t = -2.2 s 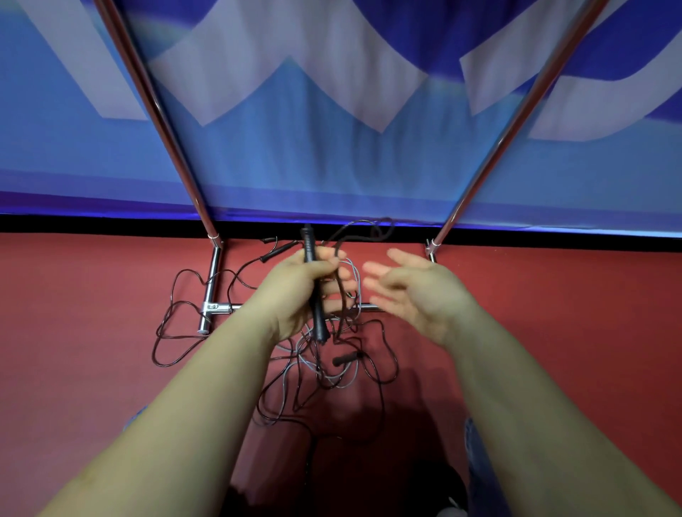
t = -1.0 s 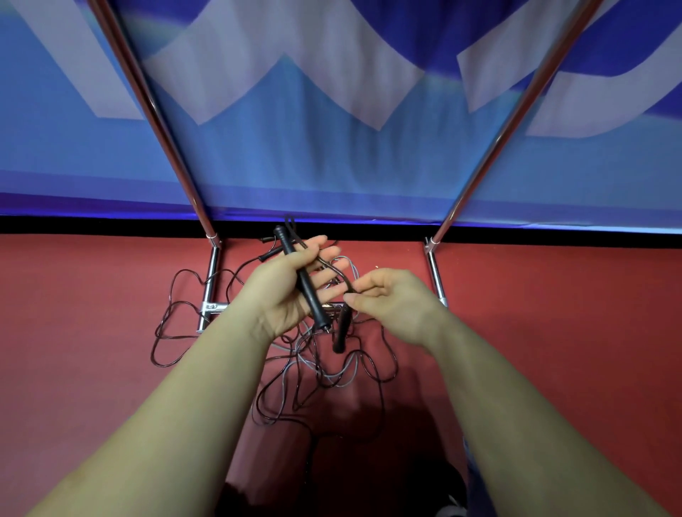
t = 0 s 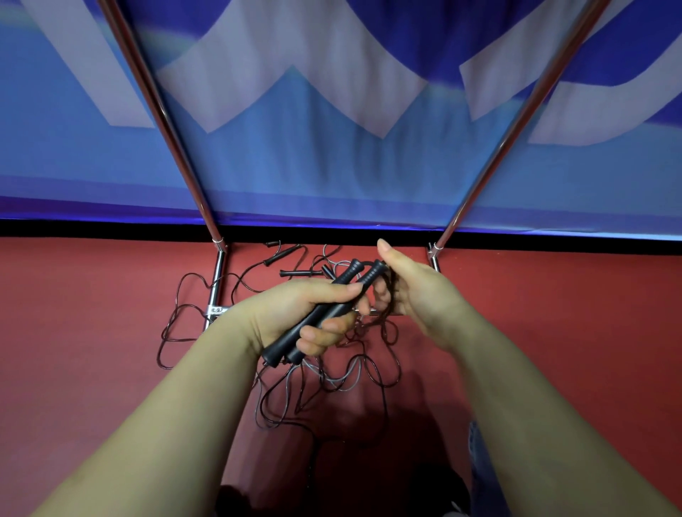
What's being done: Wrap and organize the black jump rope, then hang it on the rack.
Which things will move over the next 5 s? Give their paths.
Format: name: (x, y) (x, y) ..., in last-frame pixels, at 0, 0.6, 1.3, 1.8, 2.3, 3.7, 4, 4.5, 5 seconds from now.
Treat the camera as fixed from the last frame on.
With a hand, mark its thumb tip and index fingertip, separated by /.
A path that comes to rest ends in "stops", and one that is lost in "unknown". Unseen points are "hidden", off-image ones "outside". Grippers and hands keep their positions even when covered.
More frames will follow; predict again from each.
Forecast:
black jump rope: (325, 312) (366, 278) (295, 258) (352, 355) (364, 288) (344, 303) (361, 307) (347, 272) (335, 302)
left hand: (375, 297)/(373, 313) (379, 292)/(374, 308) (311, 242)/(317, 259) unknown
right hand: (372, 241)/(377, 284) (414, 223)/(417, 261) (338, 291)/(351, 323) (348, 325)/(370, 318) (361, 233)/(355, 261) (340, 284)/(341, 282) (351, 274)/(347, 315) (336, 283)/(327, 333) (338, 280)/(349, 286)

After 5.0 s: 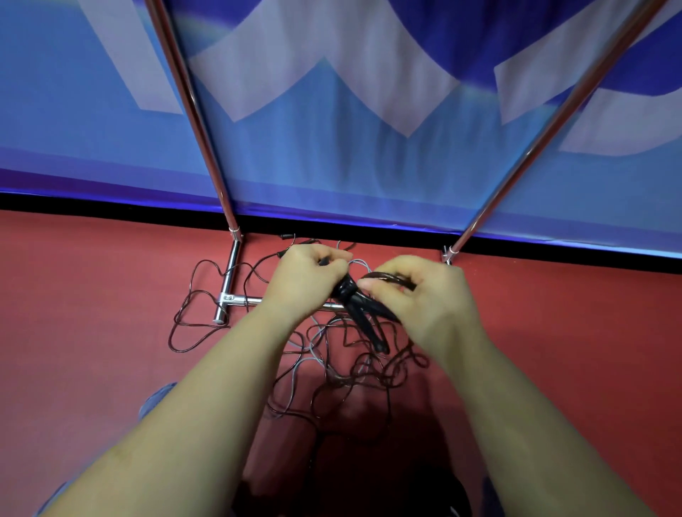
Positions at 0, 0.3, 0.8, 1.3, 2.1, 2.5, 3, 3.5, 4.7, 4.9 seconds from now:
black jump rope: (354, 298) (363, 304) (360, 268) (349, 285) (354, 260) (331, 256) (357, 299) (361, 277) (361, 263) (361, 268)
left hand: (337, 262)/(354, 258) (351, 270)/(379, 269) (337, 248)/(353, 241) (325, 247)/(344, 242) (346, 232)/(360, 243) (294, 231)/(309, 223) (344, 260)/(361, 264) (355, 239)/(374, 238) (333, 229)/(350, 223) (344, 228)/(359, 228)
right hand: (360, 277)/(369, 284) (361, 277)/(358, 326) (358, 280)/(341, 309) (363, 272)/(361, 270) (358, 287)/(346, 295) (324, 303)/(330, 328) (370, 283)/(371, 280) (371, 288)/(357, 315) (381, 246)/(329, 287) (381, 252)/(345, 290)

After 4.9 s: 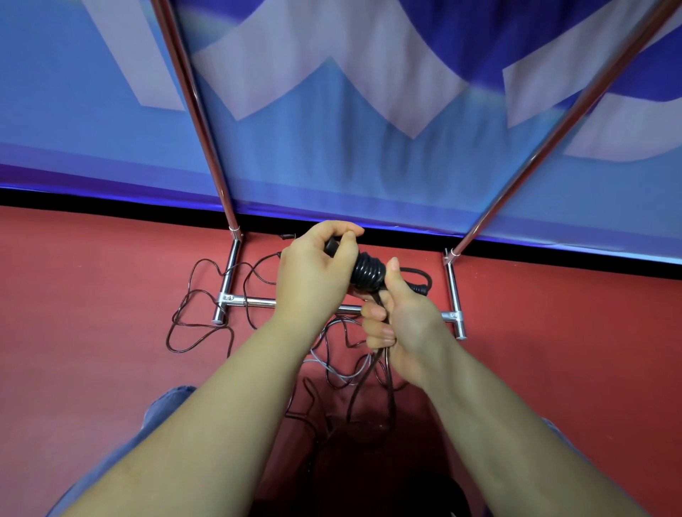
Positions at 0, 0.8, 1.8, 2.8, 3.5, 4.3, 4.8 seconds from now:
black jump rope: (369, 272) (346, 268) (347, 299) (354, 256) (367, 260) (375, 260) (374, 263)
left hand: (351, 231)/(367, 231) (326, 226)/(336, 229) (345, 260)/(358, 265) (339, 237)/(336, 257) (333, 229)/(350, 229) (348, 237)/(363, 256) (366, 232)/(362, 267)
right hand: (389, 255)/(352, 294) (351, 296)/(364, 312) (352, 300)/(370, 341) (356, 274)/(362, 289) (380, 247)/(368, 288) (390, 245)/(398, 285) (385, 249)/(391, 282)

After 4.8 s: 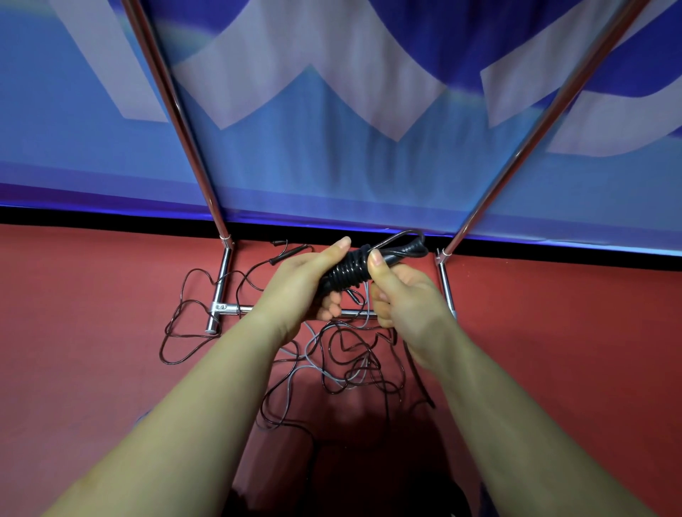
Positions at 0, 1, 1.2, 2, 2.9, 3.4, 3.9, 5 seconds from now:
black jump rope: (357, 268) (358, 273) (349, 289) (334, 263) (370, 307) (326, 276) (375, 312) (374, 322)
left hand: (348, 237)/(346, 272) (355, 262)/(355, 261) (364, 327)/(365, 303) (351, 285)/(343, 260) (363, 316)/(372, 292) (326, 300)/(320, 280) (357, 324)/(374, 293) (347, 341)/(364, 319)
right hand: (367, 253)/(373, 286) (367, 257)/(356, 299) (357, 277)/(376, 331) (363, 282)/(361, 305) (383, 280)/(390, 325) (342, 303)/(368, 322) (389, 281)/(407, 309) (380, 291)/(400, 306)

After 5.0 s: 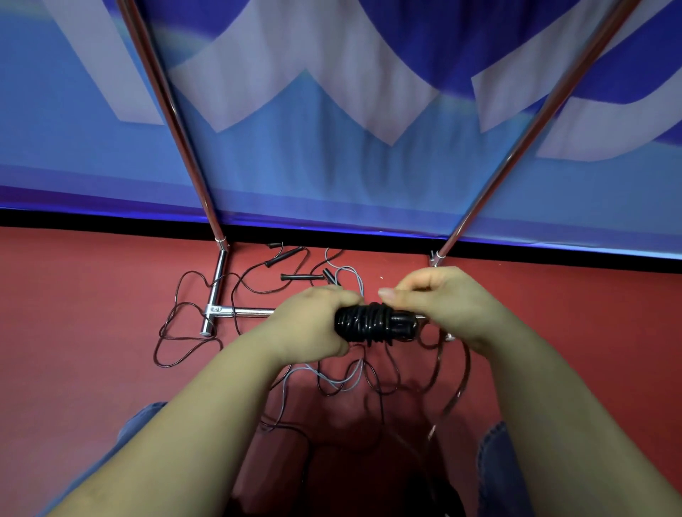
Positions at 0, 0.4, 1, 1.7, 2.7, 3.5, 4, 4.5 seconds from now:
black jump rope: (368, 322) (361, 279) (353, 289) (353, 279) (333, 338) (310, 261) (354, 339) (362, 297)
left hand: (342, 341)/(358, 319) (360, 320)/(363, 303) (372, 317)/(356, 302) (361, 306)/(351, 288) (321, 349)/(328, 329) (313, 292)/(309, 275) (337, 363)/(346, 342) (356, 334)/(359, 311)
right hand: (373, 292)/(393, 306) (387, 253)/(370, 261) (368, 262)/(366, 289) (373, 256)/(366, 271) (329, 340)/(346, 352) (344, 293)/(350, 327) (345, 299)/(376, 316) (374, 272)/(379, 293)

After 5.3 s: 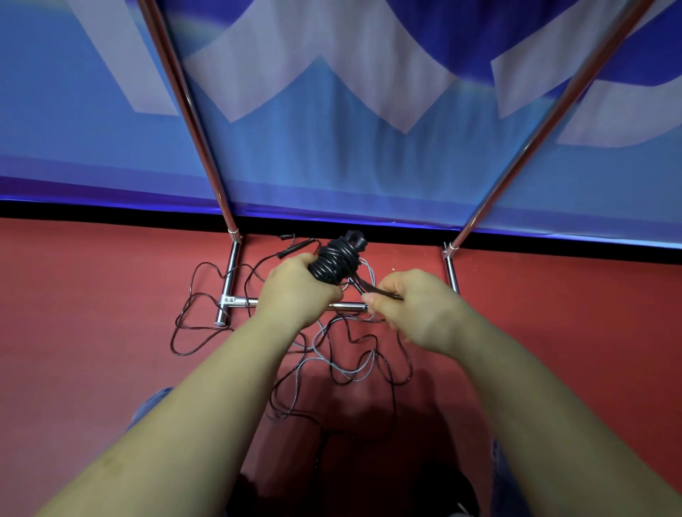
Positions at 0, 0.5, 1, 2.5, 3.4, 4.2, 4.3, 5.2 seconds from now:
black jump rope: (335, 262) (362, 322) (369, 310) (363, 306) (346, 283) (366, 284) (367, 284) (331, 310)
left hand: (338, 291)/(332, 277) (345, 352)/(353, 332) (377, 337)/(378, 295) (400, 290)/(390, 274) (388, 281)/(365, 274) (394, 295)/(380, 260) (400, 299)/(382, 266) (373, 256)/(410, 277)
right hand: (360, 294)/(374, 315) (356, 309)/(392, 314) (377, 254)/(395, 277) (394, 232)/(408, 251) (380, 231)/(348, 262) (365, 267)/(376, 276) (363, 262)/(382, 279) (370, 250)/(358, 242)

